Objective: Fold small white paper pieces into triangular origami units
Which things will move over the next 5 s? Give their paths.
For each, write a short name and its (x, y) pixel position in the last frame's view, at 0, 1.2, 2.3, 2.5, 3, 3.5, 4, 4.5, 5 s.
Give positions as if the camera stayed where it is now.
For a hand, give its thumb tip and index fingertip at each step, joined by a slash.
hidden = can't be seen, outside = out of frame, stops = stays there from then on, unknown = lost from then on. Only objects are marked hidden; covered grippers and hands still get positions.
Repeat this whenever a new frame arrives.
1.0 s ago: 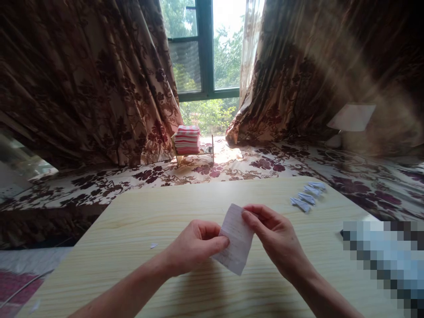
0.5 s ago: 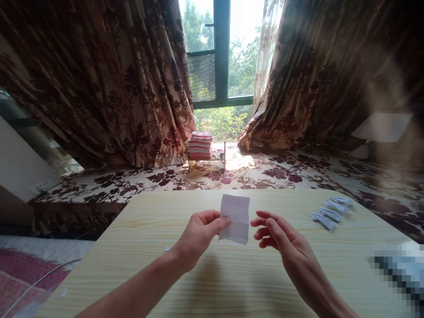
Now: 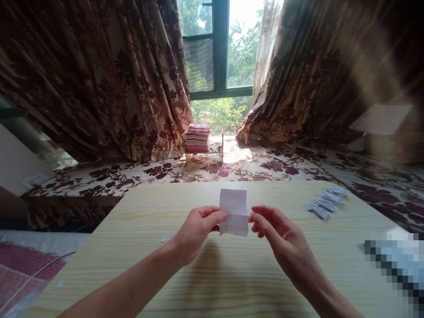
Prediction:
small white paper sheet: (234, 212) (235, 245) (234, 263) stops
left hand: (230, 213)/(235, 217) (231, 235)/(232, 248) (227, 264)/(237, 253) (227, 266)/(237, 253) (227, 266)/(236, 253) (227, 268)/(236, 253) (226, 265)/(233, 255) stops
right hand: (255, 214)/(250, 213) (246, 233)/(243, 222) (245, 241)/(238, 246) (246, 243)/(236, 244) (242, 244)/(241, 253) (247, 256)/(240, 256) (248, 258)/(244, 262) stops

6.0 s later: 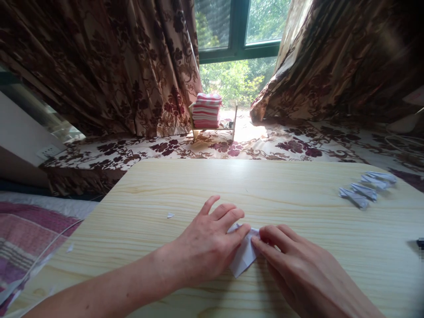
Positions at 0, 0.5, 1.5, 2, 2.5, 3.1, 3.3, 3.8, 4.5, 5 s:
small white paper sheet: (244, 250) (245, 251) (245, 251) (252, 255) (252, 253) (250, 245) (253, 243) (249, 231) (255, 238) (255, 241)
left hand: (239, 241)/(249, 231) (238, 240)/(246, 231) (241, 242)/(245, 232) (242, 252)/(243, 239) (245, 250)/(243, 245) (252, 223)/(244, 249) (252, 222)/(248, 244) (249, 217)/(248, 236) (256, 247)/(265, 250) (256, 244)/(257, 252)
right hand: (269, 252)/(253, 250) (267, 253)/(255, 253) (271, 254)/(253, 242) (305, 251)/(265, 229) (262, 229)/(266, 231) (267, 219)/(266, 225) (273, 207)/(268, 208) (262, 214)/(264, 235) (257, 219)/(257, 232) (257, 223)/(258, 235)

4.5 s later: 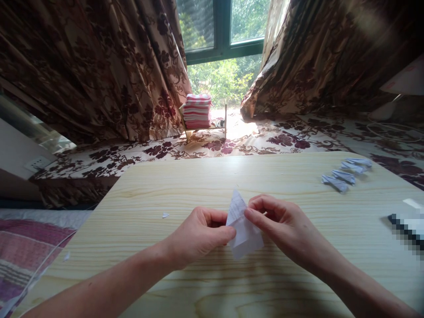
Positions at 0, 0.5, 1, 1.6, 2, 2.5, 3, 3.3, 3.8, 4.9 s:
small white paper sheet: (242, 228) (242, 230) (241, 231) (239, 231) (241, 229) (247, 235) (248, 228) (248, 234) (243, 237) (247, 237)
left hand: (242, 235)/(251, 237) (242, 232)/(244, 240) (239, 217)/(243, 238) (238, 217)/(242, 238) (238, 219)/(236, 242) (257, 195)/(247, 211) (239, 209)/(238, 221) (238, 212)/(237, 223) (236, 210)/(229, 221) (234, 212)/(235, 222)
right hand: (243, 211)/(245, 222) (243, 213)/(246, 225) (244, 215)/(245, 226) (243, 204)/(245, 223) (241, 210)/(243, 224) (244, 213)/(250, 230) (247, 206)/(248, 221) (245, 209)/(240, 213) (244, 215)/(232, 213) (246, 211)/(241, 210)

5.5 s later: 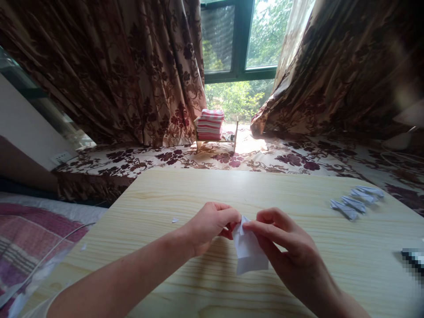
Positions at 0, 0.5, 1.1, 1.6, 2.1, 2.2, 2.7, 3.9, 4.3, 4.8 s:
small white paper sheet: (249, 248) (253, 250) (258, 251) (257, 253) (250, 247) (250, 246) (250, 240) (251, 235) (255, 231) (257, 239)
left hand: (243, 223)/(240, 228) (249, 223)/(244, 232) (250, 226)/(252, 231) (246, 229)/(251, 234) (247, 224)/(249, 228) (248, 223)/(248, 228) (254, 220)/(251, 225) (251, 225)/(254, 222) (250, 224)/(257, 222) (253, 225)/(257, 227)
right hand: (259, 232)/(241, 227) (260, 233)/(242, 224) (259, 226)/(249, 224) (257, 227)/(252, 227) (258, 233)/(243, 228) (259, 233)/(244, 227) (261, 233)/(243, 225) (260, 225)/(258, 218) (262, 217)/(255, 225) (260, 217)/(257, 233)

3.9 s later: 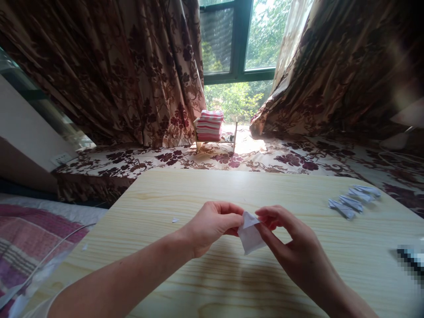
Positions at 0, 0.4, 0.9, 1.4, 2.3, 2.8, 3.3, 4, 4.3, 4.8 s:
small white paper sheet: (250, 233) (254, 230) (256, 237) (256, 236) (259, 245) (257, 243) (255, 241) (258, 237) (260, 232) (253, 233)
left hand: (250, 224)/(252, 220) (249, 223)/(256, 221) (251, 223)/(256, 226) (252, 224)/(254, 237) (252, 235)/(243, 254) (250, 234)/(248, 251) (251, 219)/(248, 227) (254, 226)/(248, 230) (251, 223)/(254, 231) (256, 220)/(260, 229)
right hand: (259, 224)/(257, 217) (261, 216)/(254, 223) (259, 216)/(256, 232) (261, 216)/(254, 226) (259, 221)/(259, 234) (259, 218)/(258, 234) (257, 221)/(259, 238) (261, 217)/(261, 234) (263, 216)/(261, 232) (258, 223)/(253, 222)

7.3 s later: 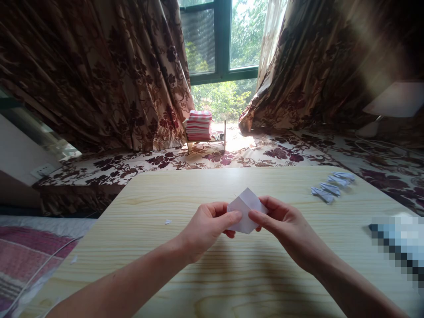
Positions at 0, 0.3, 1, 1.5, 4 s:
small white paper sheet: (245, 211) (247, 220) (243, 224) (250, 219) (245, 208)
left hand: (245, 217)/(247, 221) (246, 218)/(244, 232) (241, 213)/(242, 227) (248, 215)/(249, 222) (242, 208)/(237, 206)
right hand: (248, 211)/(246, 212) (251, 211)/(250, 213) (253, 218)/(242, 218) (253, 209)/(263, 223) unknown

